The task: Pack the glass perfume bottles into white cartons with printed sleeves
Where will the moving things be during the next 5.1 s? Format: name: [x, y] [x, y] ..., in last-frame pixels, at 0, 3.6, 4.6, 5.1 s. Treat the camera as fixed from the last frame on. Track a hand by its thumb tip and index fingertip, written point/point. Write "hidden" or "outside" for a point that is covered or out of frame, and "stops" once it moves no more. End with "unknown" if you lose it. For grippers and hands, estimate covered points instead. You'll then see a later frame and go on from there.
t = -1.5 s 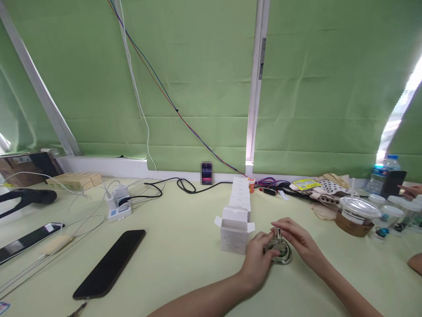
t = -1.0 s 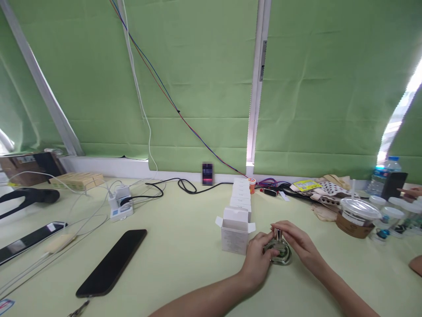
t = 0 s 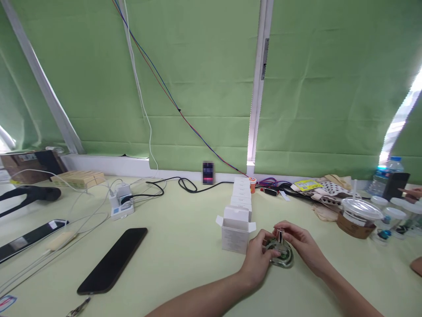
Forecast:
round glass perfume bottle: [282, 253] [279, 234] [231, 229] [229, 232]
left hand: [278, 255]/[278, 241] outside [228, 245]/[228, 226] [228, 246]/[230, 230]
right hand: [281, 232]/[275, 229] [285, 234]/[282, 217] [244, 234]/[233, 221] [239, 241]/[227, 232]

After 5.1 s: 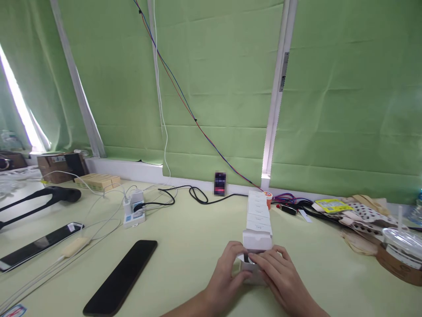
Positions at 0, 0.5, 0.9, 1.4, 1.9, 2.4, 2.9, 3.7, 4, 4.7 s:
left hand: [247, 273]/[250, 254] [247, 267]/[240, 241] [251, 267]/[245, 250] [249, 268]/[240, 250] [248, 268]/[242, 249] [251, 269]/[241, 243] [250, 268]/[243, 249] [249, 269]/[248, 252] [249, 259]/[248, 250] [248, 257]/[251, 254]
right hand: [262, 270]/[248, 258] [271, 261]/[273, 239] [271, 258]/[273, 240] [271, 259]/[277, 248] [270, 262]/[275, 245] [268, 264]/[271, 245] [269, 265]/[273, 250] [271, 265]/[278, 252] [271, 266]/[277, 251] [269, 266]/[265, 260]

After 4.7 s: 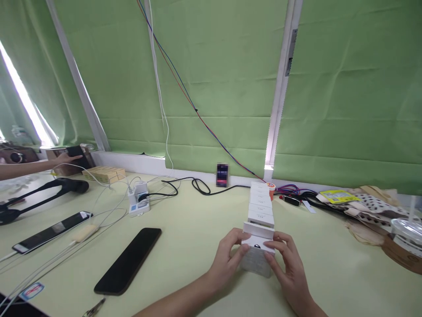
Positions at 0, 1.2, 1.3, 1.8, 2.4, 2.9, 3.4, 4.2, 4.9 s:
white carton with flower print: [257, 255] [257, 256] [257, 256] [256, 255] [257, 254] [257, 255] [268, 268] [260, 261] [256, 251]
left hand: [248, 245]/[251, 241] [245, 244]/[250, 246] [245, 244]/[251, 244] [244, 245]/[246, 235] [244, 248]/[254, 249] [243, 246]/[249, 246] [261, 290]/[262, 260] [256, 268]/[252, 239] [254, 259]/[249, 233]
right hand: [269, 253]/[265, 247] [276, 255]/[264, 243] [274, 252]/[264, 243] [273, 249]/[262, 242] [272, 250]/[260, 241] [274, 250]/[264, 247] [277, 252]/[264, 248] [271, 258]/[264, 243] [264, 257]/[264, 235]

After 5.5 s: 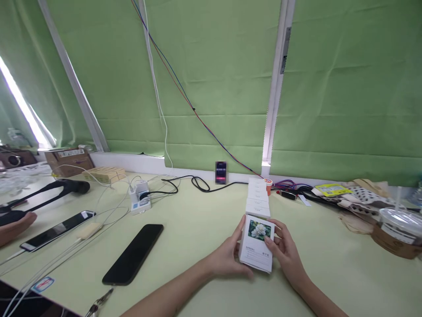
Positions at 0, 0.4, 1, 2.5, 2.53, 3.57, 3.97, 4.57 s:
white carton with flower print: [257, 244] [257, 240] [256, 240] [257, 238] [257, 237] [257, 230] stops
left hand: [256, 281]/[243, 215] [256, 270]/[246, 216] [255, 263]/[246, 217] [253, 259]/[251, 224] [254, 259]/[252, 226] [240, 209]/[249, 204] [239, 220]/[235, 212] [238, 237]/[236, 224]
right hand: [267, 236]/[268, 222] [272, 230]/[267, 220] [272, 230]/[267, 222] [270, 238]/[267, 225] [270, 239]/[266, 226] [261, 243]/[268, 213] unknown

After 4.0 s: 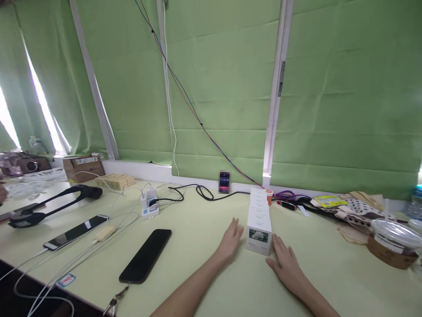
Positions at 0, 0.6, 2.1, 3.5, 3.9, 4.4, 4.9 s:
white carton with flower print: [258, 238] [258, 238] [259, 241] [256, 250] [252, 249] stops
left hand: [242, 226]/[239, 220] [241, 243]/[239, 231] [253, 249]/[247, 230] [252, 243]/[249, 237] [249, 237]/[244, 235] [241, 227]/[242, 234] [242, 227]/[240, 235]

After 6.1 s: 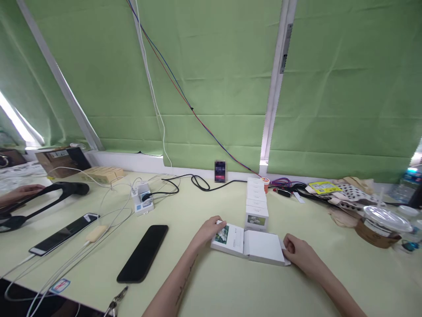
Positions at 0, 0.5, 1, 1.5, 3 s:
white carton with flower print: [228, 240] [196, 216] [199, 210] [203, 223] [214, 242]
left hand: [227, 222]/[223, 227] [188, 208]/[187, 213] [208, 213]/[202, 205] [200, 251]/[215, 221] [221, 250]/[232, 238]
right hand: [286, 251]/[288, 251] [284, 255]/[280, 254] [282, 244]/[281, 249] [225, 260]/[223, 260] [234, 254]/[236, 247]

